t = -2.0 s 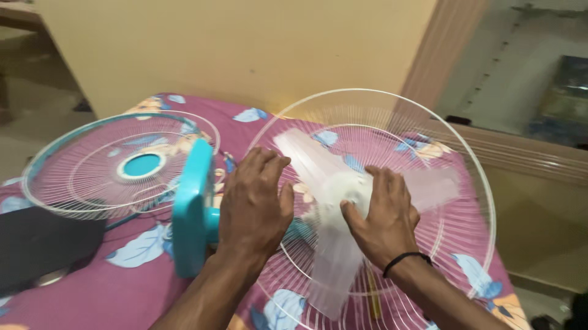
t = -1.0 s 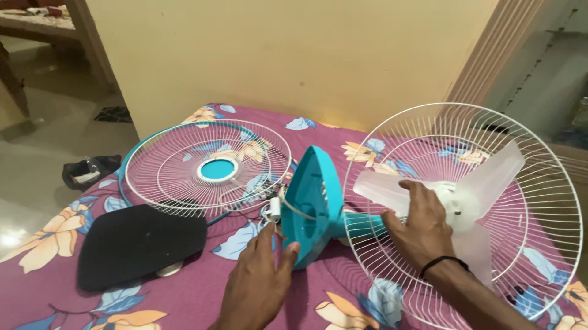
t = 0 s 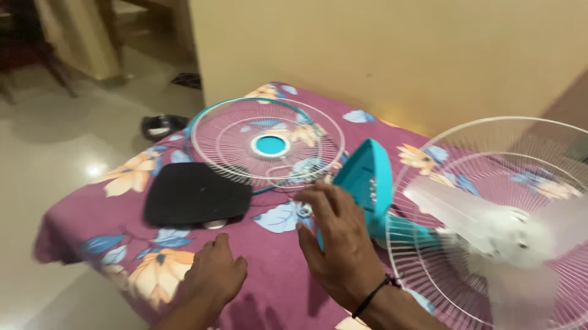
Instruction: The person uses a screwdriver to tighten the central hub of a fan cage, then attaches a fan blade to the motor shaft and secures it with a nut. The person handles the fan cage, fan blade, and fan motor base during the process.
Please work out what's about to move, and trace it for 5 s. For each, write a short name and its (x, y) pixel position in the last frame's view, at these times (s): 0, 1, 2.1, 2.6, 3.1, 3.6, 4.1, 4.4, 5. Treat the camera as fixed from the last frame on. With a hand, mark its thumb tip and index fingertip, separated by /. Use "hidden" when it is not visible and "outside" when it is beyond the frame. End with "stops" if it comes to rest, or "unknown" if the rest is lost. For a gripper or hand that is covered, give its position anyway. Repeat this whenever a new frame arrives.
teal table fan with white rear cage: (427, 237) (427, 237) (427, 237) (427, 237) (427, 237) (427, 237) (427, 237) (427, 237) (440, 246)
translucent three-wing fan blade: (514, 237) (514, 237) (514, 237) (514, 237) (514, 237) (514, 237) (514, 237) (514, 237) (540, 239)
round white plastic blade nut: (215, 224) (227, 216) (297, 149) (415, 150) (448, 221) (496, 249) (548, 281) (575, 314) (528, 286)
left hand: (239, 262)/(222, 246) (226, 222)/(231, 204) (303, 142)/(285, 149) (468, 151)/(418, 130) (519, 229)/(469, 215) (522, 236)/(490, 242) outside/(553, 257) (547, 248)/(513, 228) (505, 181)/(493, 160)
right hand: (301, 230)/(300, 202) (265, 232)/(266, 219) (330, 198)/(324, 182) (510, 255)/(493, 241) outside (545, 297)/(524, 280) (583, 291)/(558, 284) outside (545, 279)/(533, 278)

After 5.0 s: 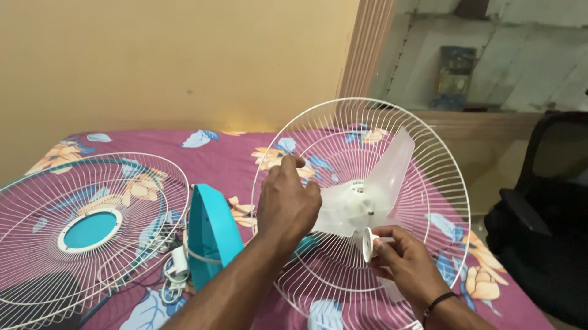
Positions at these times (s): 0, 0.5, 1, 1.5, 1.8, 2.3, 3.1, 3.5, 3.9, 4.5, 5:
teal table fan with white rear cage: (303, 246) (300, 246) (318, 260) (323, 244) (323, 242) (322, 244) (317, 246) (317, 244) (299, 236) (302, 226) (301, 230)
translucent three-wing fan blade: (362, 204) (355, 204) (366, 211) (374, 204) (377, 204) (381, 201) (385, 198) (397, 198) (406, 175) stops
round white plastic blade nut: (370, 245) (367, 234) (411, 219) (434, 223) (442, 228) (447, 226) hidden hidden hidden hidden hidden
left hand: (311, 184)/(297, 164) (293, 199)/(283, 183) (328, 221)/(315, 188) (378, 224)/(361, 169) (378, 223)/(361, 161) (377, 216)/(360, 153) (369, 211)/(340, 154) (368, 213)/(333, 162) (266, 177)/(233, 143) (238, 206)/(227, 201) (236, 209)/(222, 204)
right hand: (375, 240)/(369, 241) (373, 231)/(365, 227) (421, 222)/(404, 216) (445, 223)/(429, 222) (460, 217)/(435, 224) (452, 202)/(428, 214) (453, 219)/(456, 234) (459, 229)/(453, 240) (449, 215)/(448, 222) (442, 206)/(438, 214) (443, 202)/(437, 209)

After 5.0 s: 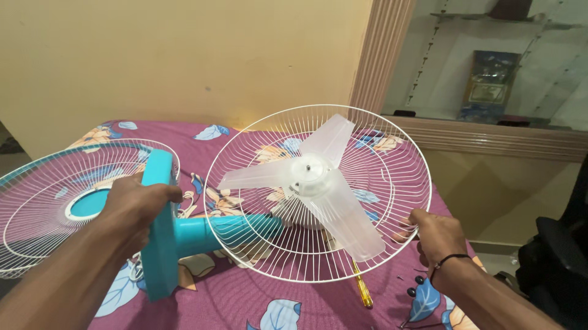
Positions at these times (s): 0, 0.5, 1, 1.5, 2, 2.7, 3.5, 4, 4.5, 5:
teal table fan with white rear cage: (262, 227) (255, 229) (268, 229) (280, 228) (276, 232) (264, 230) (272, 235) (270, 235) (241, 227) (239, 227)
translucent three-wing fan blade: (311, 173) (311, 173) (310, 172) (323, 169) (313, 169) (312, 178) (317, 179) (312, 175) (305, 171) (301, 170)
left hand: (182, 195)/(174, 190) (175, 189)/(119, 157) (310, 180)/(287, 140) (317, 168)/(311, 164) (307, 162)/(300, 165) (300, 173)/(302, 163) (310, 173)/(301, 173) (311, 171)/(298, 168) (316, 181)/(297, 156) (314, 185)/(287, 160)
right hand: (412, 217)/(407, 224) (406, 218)/(394, 224) (408, 223)/(398, 231) (415, 223)/(407, 232) (356, 166)/(364, 170) (330, 185)/(344, 208) (331, 189)/(341, 211) (330, 189)/(339, 213) (329, 185)/(339, 206) (363, 163)/(370, 166)

